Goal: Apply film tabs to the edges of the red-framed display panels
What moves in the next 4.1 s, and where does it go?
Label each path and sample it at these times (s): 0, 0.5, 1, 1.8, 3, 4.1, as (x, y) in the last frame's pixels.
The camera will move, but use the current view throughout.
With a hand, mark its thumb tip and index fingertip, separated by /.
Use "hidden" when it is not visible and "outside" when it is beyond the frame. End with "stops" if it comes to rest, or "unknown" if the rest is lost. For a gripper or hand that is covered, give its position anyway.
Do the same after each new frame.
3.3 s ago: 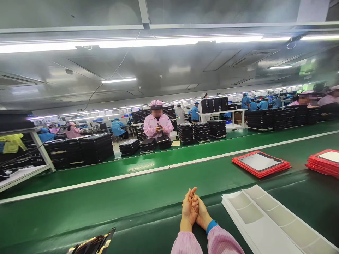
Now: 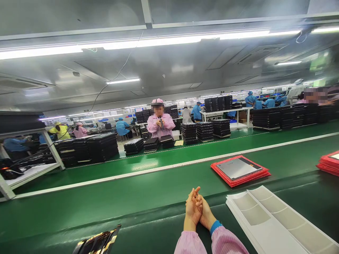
stack of display panels in red bubble sleeves: (239, 170) (239, 170) (239, 170) (239, 170) (216, 171) (158, 227)
left hand: (193, 189)/(199, 187) (193, 188)/(199, 187) (193, 188)/(199, 187) (194, 188)/(199, 187) (198, 189)/(198, 189) outside
right hand: (197, 192)/(196, 199) (197, 192)/(196, 199) (197, 192)/(196, 199) (197, 194)/(199, 200) (220, 188)/(217, 188) (192, 202)/(192, 199)

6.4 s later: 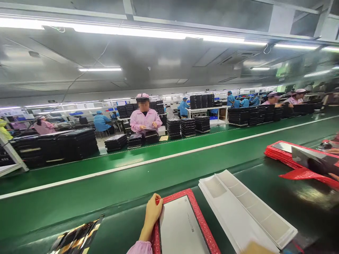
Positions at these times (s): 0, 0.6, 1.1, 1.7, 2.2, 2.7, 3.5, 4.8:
stack of display panels in red bubble sleeves: (182, 227) (176, 221) stops
gray rectangular film tab: (215, 187) (215, 187) (215, 187) (217, 189) (217, 190) (219, 190) (215, 216) outside
left hand: (161, 198)/(161, 200) (209, 191)/(208, 189) (208, 190)/(206, 188) (217, 188)/(214, 191) (216, 191)/(214, 191) (208, 187)/(208, 190) (218, 226)/(215, 229) outside
right hand: (247, 222)/(243, 233) (211, 197)/(213, 188) (210, 195)/(210, 192) (217, 191)/(215, 192) (216, 192)/(212, 192) (220, 190)/(219, 192) (218, 236)/(214, 229) outside/(215, 245)

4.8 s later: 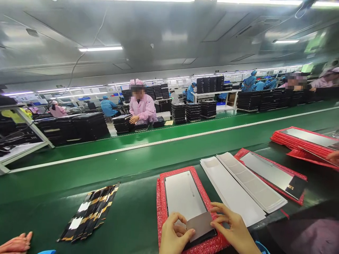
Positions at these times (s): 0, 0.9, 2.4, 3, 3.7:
left hand: (194, 230)/(186, 225) (195, 233)/(189, 230) stops
right hand: (213, 222)/(211, 205) (215, 226)/(213, 210) (216, 227)/(213, 214) stops

